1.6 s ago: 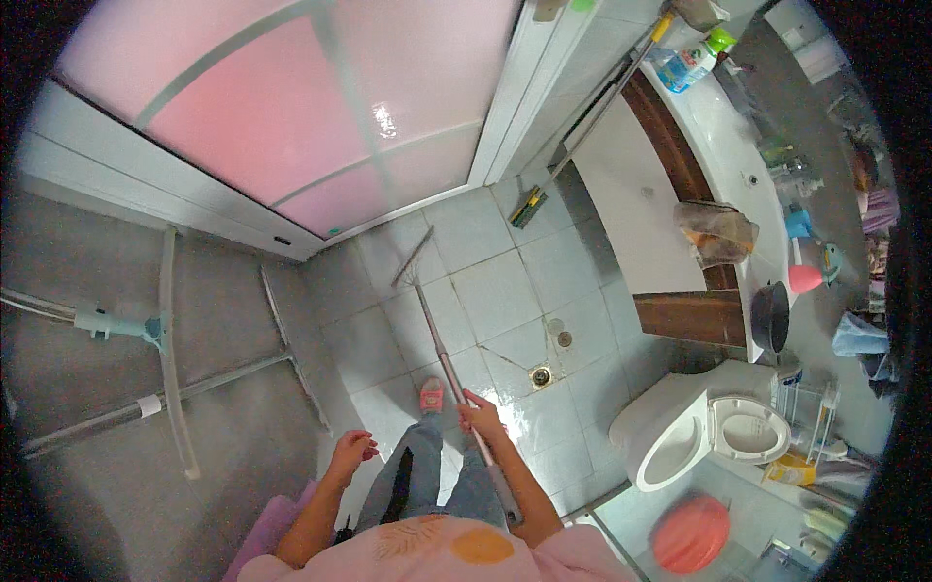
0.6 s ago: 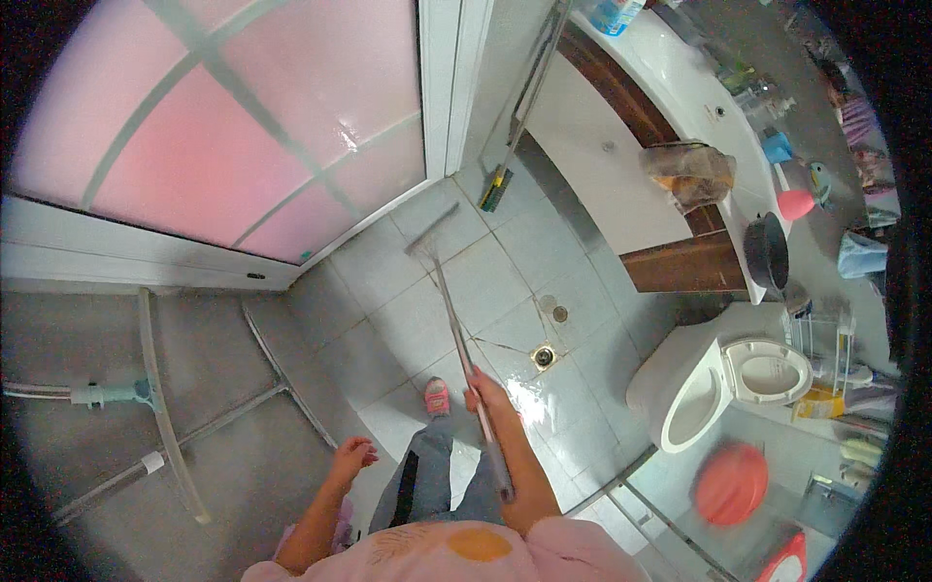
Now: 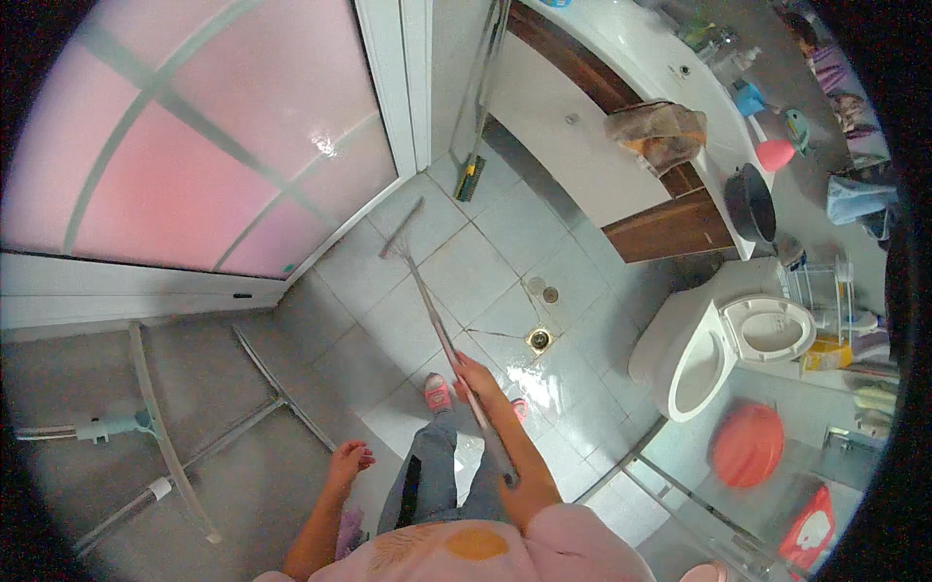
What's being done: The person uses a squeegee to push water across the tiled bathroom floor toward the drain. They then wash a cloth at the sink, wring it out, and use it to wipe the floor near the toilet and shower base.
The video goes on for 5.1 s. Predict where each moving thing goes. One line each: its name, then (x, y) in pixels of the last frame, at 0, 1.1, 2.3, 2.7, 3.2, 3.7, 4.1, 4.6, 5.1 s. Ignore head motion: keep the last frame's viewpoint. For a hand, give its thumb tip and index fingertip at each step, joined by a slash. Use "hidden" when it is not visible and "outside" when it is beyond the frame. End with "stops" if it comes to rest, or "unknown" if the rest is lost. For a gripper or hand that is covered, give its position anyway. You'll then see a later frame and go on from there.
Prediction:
long-handled gray floor squeegee: (441, 332) (513, 420) (547, 439) (497, 384) (473, 340) (469, 346) (458, 347) (488, 341) (515, 416)
left hand: (361, 447)/(365, 444) (428, 483)/(429, 480) (479, 501)/(478, 497) (441, 481)/(441, 478) (377, 424)/(379, 424) (378, 413)/(381, 415) (385, 418)/(388, 417) (392, 427)/(393, 426) (402, 424)/(403, 423)
right hand: (458, 367)/(460, 352) (518, 465)/(521, 447) (551, 474)/(549, 457) (494, 423)/(499, 407) (465, 384)/(474, 371) (465, 402)/(464, 391) (464, 397)/(462, 390) (493, 392)/(489, 385) (513, 473)/(514, 458)

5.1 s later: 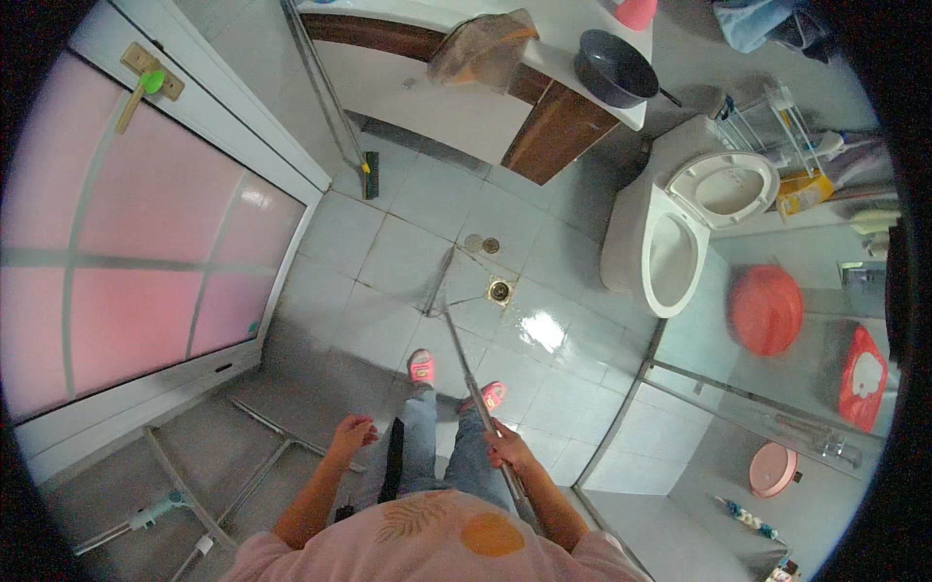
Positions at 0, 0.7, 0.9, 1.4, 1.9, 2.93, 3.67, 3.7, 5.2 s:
long-handled gray floor squeegee: (469, 378) (516, 395) (533, 389) (558, 369) (560, 405) (561, 366) (350, 218) (344, 208) (327, 102)
left hand: (366, 423)/(370, 422) (419, 457)/(421, 453) (446, 462)/(445, 457) (458, 456)/(457, 454) (439, 427)/(439, 422) (359, 360)/(360, 353) (332, 168)/(322, 159) (318, 152)/(308, 144) (306, 31)/(291, 27)
right hand: (487, 433)/(486, 418) (550, 445)/(547, 432) (579, 446)/(578, 431) (586, 420)/(590, 406) (569, 460)/(573, 454) (570, 382)/(575, 389) (496, 286)/(489, 291) (498, 282)/(493, 288) (491, 223)/(483, 226)

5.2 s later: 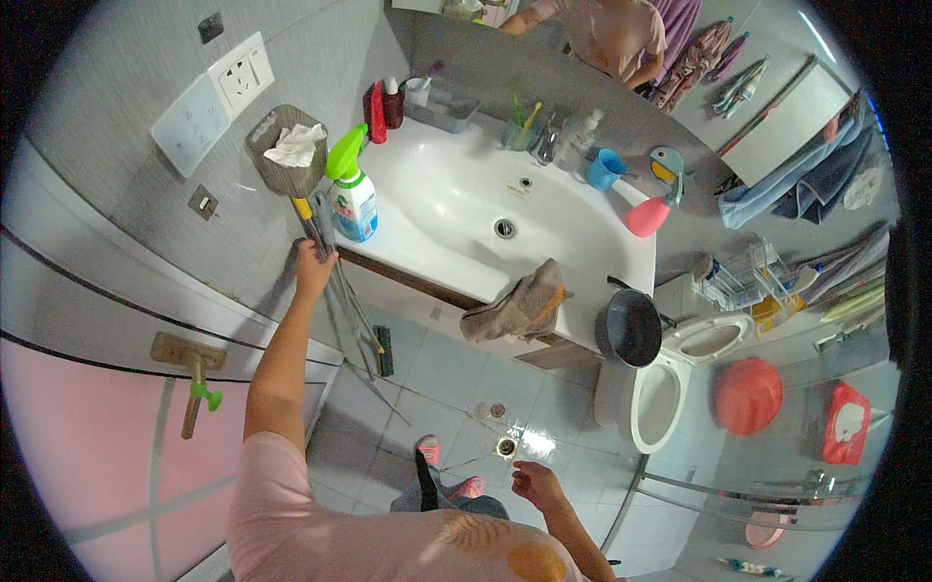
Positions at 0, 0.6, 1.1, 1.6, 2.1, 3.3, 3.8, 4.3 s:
gray-brown and orange cloth: (517, 307) (517, 307) (539, 351) (613, 487) (650, 489) (656, 459) (624, 465) (606, 497)
white door with frosted glass: (146, 466) (167, 471) (158, 472) (165, 480) (167, 495) (166, 531) outside outside
left hand: (332, 254)/(314, 244) (205, 395)/(195, 387) (179, 366)/(205, 386) (208, 379)/(223, 373) (231, 416)/(231, 417) (256, 449)/(241, 430) (385, 580)/(377, 580) outside
right hand: (523, 467)/(515, 465) (529, 377)/(522, 374) (561, 373)/(558, 375) (640, 477)/(641, 483) (682, 483)/(682, 489) (688, 444)/(680, 444) (652, 442)/(647, 443) (647, 478)/(647, 483)

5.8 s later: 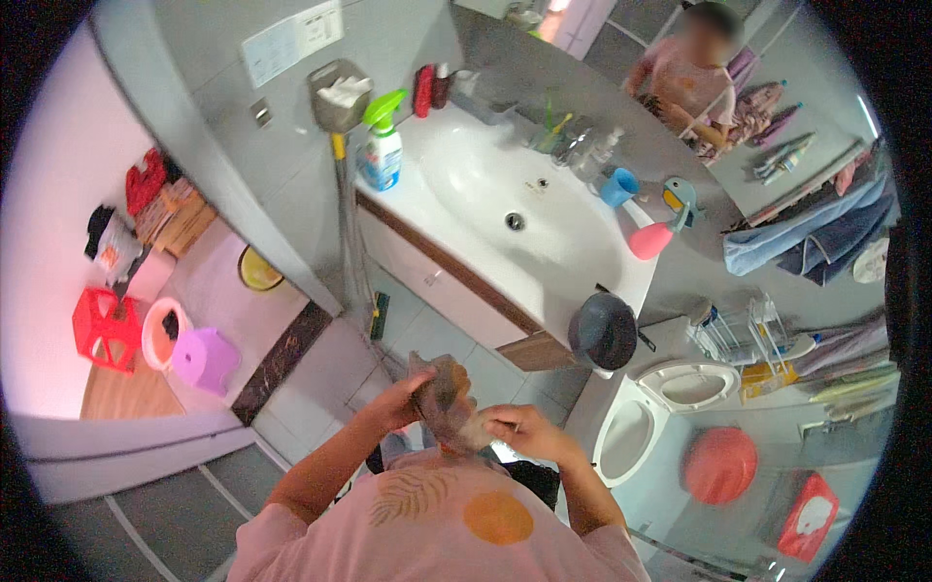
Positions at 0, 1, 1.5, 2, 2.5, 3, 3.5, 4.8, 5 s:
gray-brown and orange cloth: (447, 402) (518, 298) (547, 261) (575, 219) (553, 223) (542, 234) (541, 220) (561, 188) (555, 171)
left hand: (433, 371)/(450, 379) (503, 239)/(516, 230) (500, 238)/(510, 230) (559, 133)/(564, 143) (532, 180)/(531, 186) (549, 198)/(549, 203) (538, 198)/(543, 204) (517, 173)/(519, 171) (540, 168)/(542, 159)
right hand: (494, 426)/(487, 416) (517, 315)/(524, 307) (547, 275)/(554, 270) (579, 229)/(585, 228) (539, 237)/(555, 230) (544, 242)/(555, 235) (549, 212)/(559, 209) (609, 185)/(608, 183) (576, 186)/(579, 179)

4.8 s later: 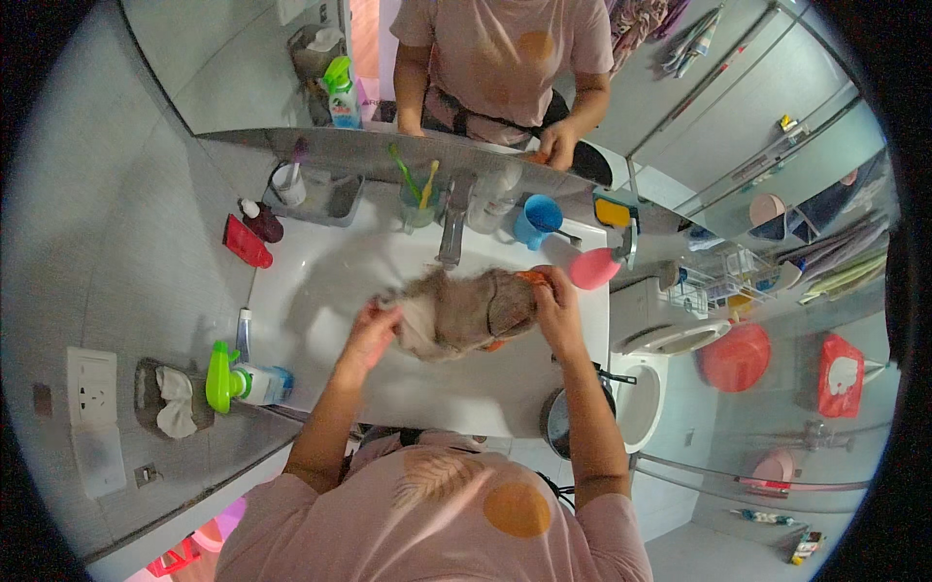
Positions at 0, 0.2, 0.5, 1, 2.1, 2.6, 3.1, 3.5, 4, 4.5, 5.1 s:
gray-brown and orange cloth: (459, 313) (441, 312) (432, 322) (446, 342) (436, 324) (407, 321) (422, 319) (428, 320) (402, 310) (417, 316) (406, 302)
left hand: (397, 311)/(397, 296) (421, 319)/(418, 291) (413, 348)/(405, 324) (375, 363)/(370, 348) (383, 319)/(374, 294) (404, 335)/(396, 311) (400, 329)/(381, 309) (400, 318)/(378, 299) (405, 292)/(414, 307) (400, 317)/(386, 301) (404, 297)/(413, 300)
right hand: (521, 286)/(518, 279) (479, 328)/(477, 308) (459, 320)/(461, 305) (521, 311)/(521, 303) (485, 327)/(492, 313) (427, 327)/(431, 314) (473, 312)/(483, 303) (459, 334)/(476, 300) (387, 316)/(394, 307) (451, 334)/(461, 307) (387, 317)/(395, 305)

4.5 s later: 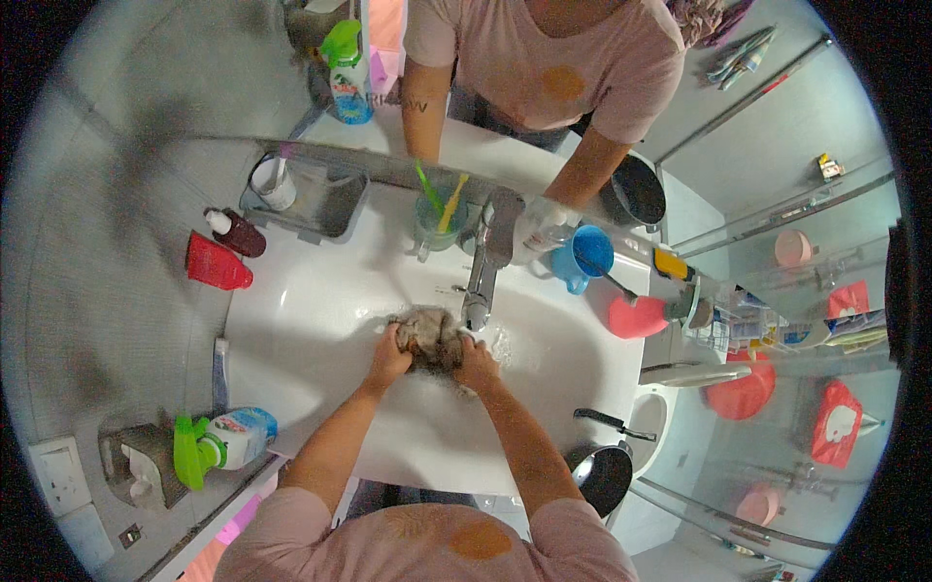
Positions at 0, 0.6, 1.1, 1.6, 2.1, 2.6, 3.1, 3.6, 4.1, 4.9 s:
gray-brown and orange cloth: (430, 342) (420, 337) (434, 355) (419, 338) (444, 342) (436, 344) (457, 370) (446, 358) (443, 376) (492, 424)
chrome faucet lever: (498, 224) (498, 224) (498, 224) (498, 224) (498, 224) (489, 251) (500, 250) stops
left hand: (410, 342)/(395, 321) (418, 328)/(428, 330) (413, 350)/(400, 331) (410, 332)/(418, 334) (434, 356)/(446, 331) (433, 347)/(436, 334) (444, 359)/(452, 340) (416, 315)/(426, 330) (441, 330)/(456, 342) (492, 373)/(542, 371)
right hand: (466, 365)/(481, 334) (397, 359)/(406, 344) (465, 363)/(485, 337) (392, 361)/(399, 351) (503, 348)/(508, 339) (514, 321)/(500, 302) (477, 338)/(449, 348) (444, 365)/(433, 365) (434, 399)/(426, 406) (496, 421)/(478, 431)

